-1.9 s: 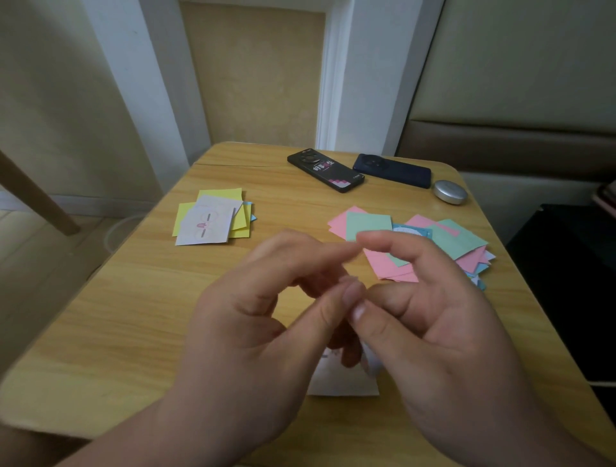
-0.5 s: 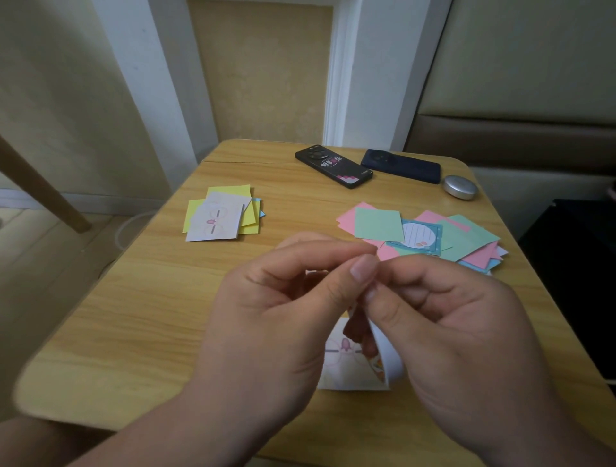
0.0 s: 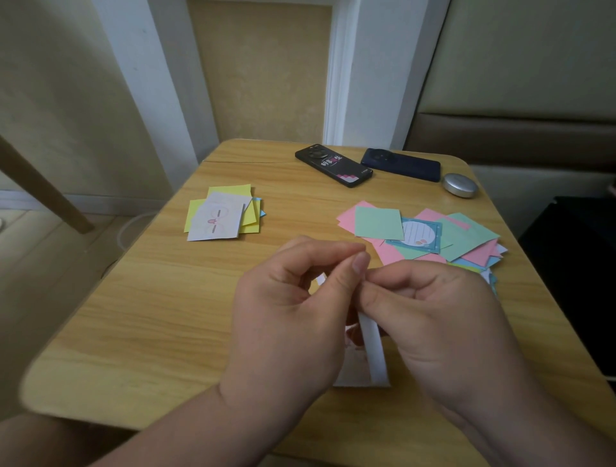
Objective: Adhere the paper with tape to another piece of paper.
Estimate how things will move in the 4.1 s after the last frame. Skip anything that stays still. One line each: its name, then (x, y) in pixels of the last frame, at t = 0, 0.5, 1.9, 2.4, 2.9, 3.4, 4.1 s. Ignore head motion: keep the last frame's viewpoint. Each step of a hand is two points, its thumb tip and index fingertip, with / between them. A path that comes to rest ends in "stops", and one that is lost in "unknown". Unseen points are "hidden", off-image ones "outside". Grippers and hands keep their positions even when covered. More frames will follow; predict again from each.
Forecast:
roll of white double-sided tape: (371, 342) (392, 270) (362, 264) stops
left hand: (365, 260)/(366, 252) (356, 268)/(357, 267) (381, 328)/(361, 284) (371, 310)/(366, 305) (325, 271)/(373, 278) (318, 269)/(387, 276) (315, 268)/(390, 270)
right hand: (343, 282)/(342, 291) (357, 286)/(363, 311) (356, 302)/(367, 306) (372, 300)/(386, 314) (375, 295)/(359, 305) (386, 293)/(371, 302) (384, 290)/(374, 294)

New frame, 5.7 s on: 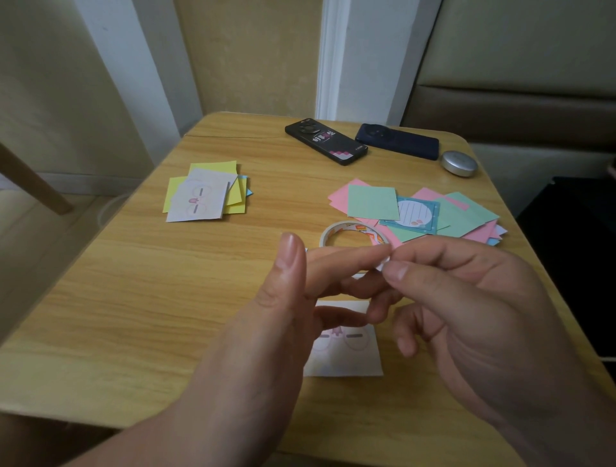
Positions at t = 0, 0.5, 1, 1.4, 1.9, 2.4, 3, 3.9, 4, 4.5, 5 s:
white square paper with a cartoon face: (342, 338) (342, 338) (342, 338) (342, 338) (342, 338) (342, 338) (339, 338) (385, 314) (395, 324) (407, 323) (418, 325)
small piece of white-backed tape: (384, 267) (382, 271) (381, 267) (376, 278) hidden hidden hidden hidden hidden hidden hidden
right hand: (389, 274)/(369, 279) (389, 285)/(367, 296) (390, 285)/(369, 299) (395, 298)/(377, 314) (319, 250)/(318, 262) (300, 234)/(301, 242) (339, 346)/(341, 281) (376, 309)/(359, 308) (377, 310)/(356, 314) (399, 310)/(365, 321) (412, 316)/(389, 326)

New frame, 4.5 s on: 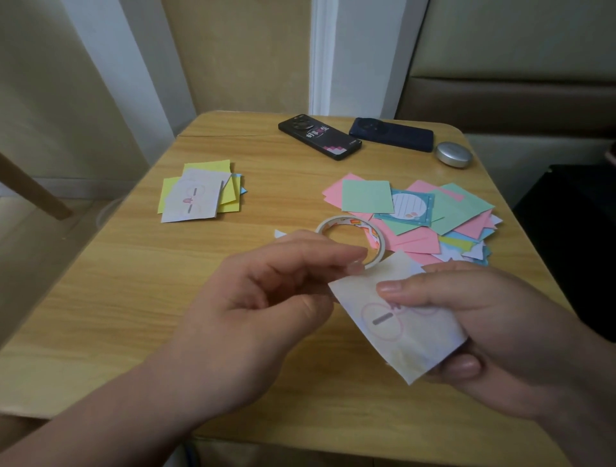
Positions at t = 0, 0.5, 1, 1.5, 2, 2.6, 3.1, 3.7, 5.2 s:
roll of white double-sided tape: (350, 242) (350, 242) (350, 242) (350, 242) (350, 242) (350, 242) (350, 242) (348, 221) (376, 330)
white square paper with a cartoon face: (398, 315) (407, 316) (408, 299) (394, 303) (377, 335) (365, 288) (363, 325) (345, 332) (345, 332)
left hand: (329, 311)/(359, 267) (352, 304)/(371, 281) (352, 295)/(403, 247) (315, 301)/(346, 175) (268, 265)/(255, 150) (324, 317)/(317, 325) (295, 243)/(261, 269) (304, 239)/(296, 236) (362, 269)/(369, 254)
right hand: (388, 302)/(357, 314) (399, 307)/(378, 318) (396, 315)/(386, 326) (374, 326)/(359, 313) (346, 333)/(356, 345) (364, 294)/(364, 277) (361, 313)/(370, 281) (335, 243)/(339, 250) (349, 268)/(346, 269)

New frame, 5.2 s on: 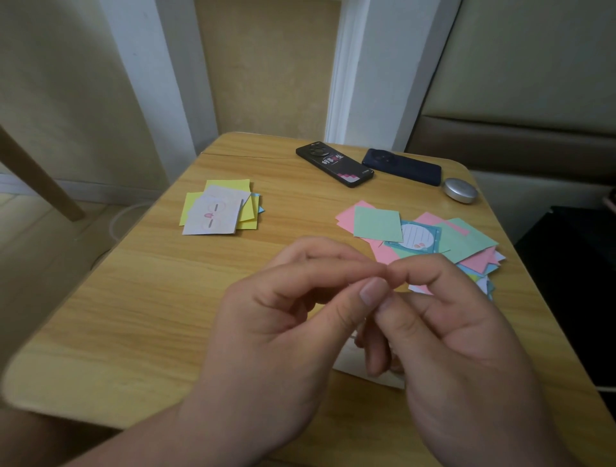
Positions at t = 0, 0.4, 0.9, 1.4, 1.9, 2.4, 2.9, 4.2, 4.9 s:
roll of white double-sided tape: (387, 354) (389, 356) (381, 363) (343, 338) (386, 245) (361, 258) (377, 238) (380, 262) (379, 261)
white square paper with a cartoon face: (371, 361) (371, 361) (371, 361) (371, 361) (371, 361) (361, 305) (383, 290) (370, 353) (363, 342)
small piece of white-backed tape: hidden hidden hidden hidden (310, 257) (336, 287) hidden hidden hidden
left hand: (387, 296)/(395, 284) (400, 295)/(392, 276) (396, 289)/(394, 275) (299, 217)/(300, 219) (323, 273)/(325, 267) (347, 307)/(349, 299) (384, 351)/(395, 313) (340, 335)/(351, 307) (370, 392)/(357, 308)
right hand: (376, 295)/(371, 295) (374, 287)/(374, 297) (361, 288)/(349, 297) (322, 329)/(320, 340) (351, 254)/(355, 187) (352, 260)/(346, 203) (382, 250)/(366, 222) (373, 291)/(369, 272) (391, 367)/(383, 341)

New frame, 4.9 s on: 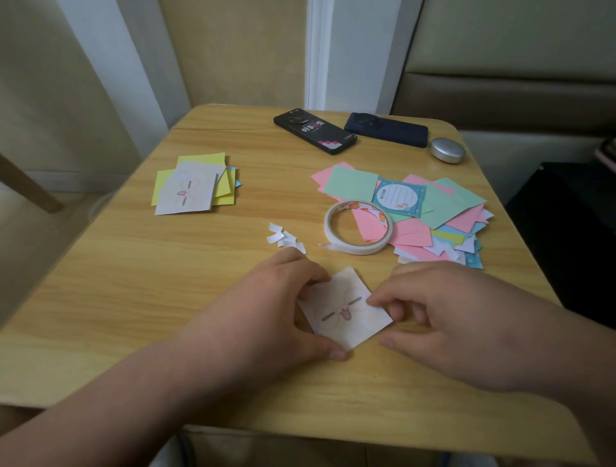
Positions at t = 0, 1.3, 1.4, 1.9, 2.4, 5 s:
white square paper with a cartoon face: (345, 309) (358, 327) stops
small piece of white-backed tape: hidden (368, 260) (367, 259) (369, 257) hidden (345, 292)
left hand: (353, 358)/(339, 277) (324, 336)/(384, 262) (321, 342)/(385, 263) (314, 355)/(389, 271) (348, 295)/(359, 289) (324, 282)/(356, 293)
right hand: (373, 332)/(366, 307) (380, 258)/(380, 264) (379, 262)/(379, 265) (376, 268)/(379, 272) (371, 281)/(368, 267) (350, 297)/(359, 298)

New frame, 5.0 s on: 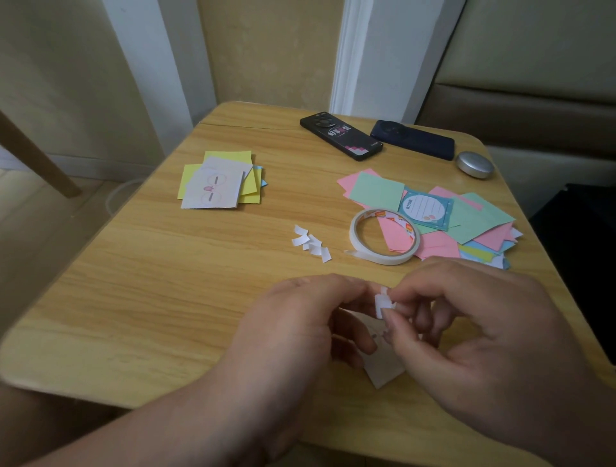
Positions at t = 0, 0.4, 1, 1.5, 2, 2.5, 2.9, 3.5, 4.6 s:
white square paper with a cartoon face: (381, 347) (381, 347) (381, 347) (381, 347) (381, 347) (381, 347) (381, 347) (383, 342) (415, 316)
small piece of white-backed tape: (383, 303) (385, 290) (379, 316) (382, 335) (366, 259) (338, 294) (311, 326) hidden hidden
left hand: (364, 292)/(396, 305) (384, 296)/(401, 306) (402, 296)/(400, 311) (344, 261)/(383, 287) (278, 204)/(309, 239) (298, 226)/(315, 252) (333, 253)/(313, 228) (349, 305)/(360, 276) (382, 317)/(371, 247)

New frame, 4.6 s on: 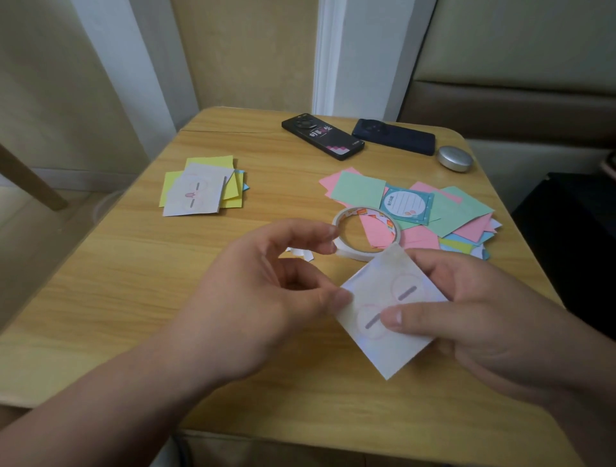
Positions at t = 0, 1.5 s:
white square paper with a cartoon face: (392, 310) (406, 314)
left hand: (356, 313)/(344, 245) (352, 322)/(414, 190)
right hand: (371, 330)/(357, 296) (391, 336)/(365, 316)

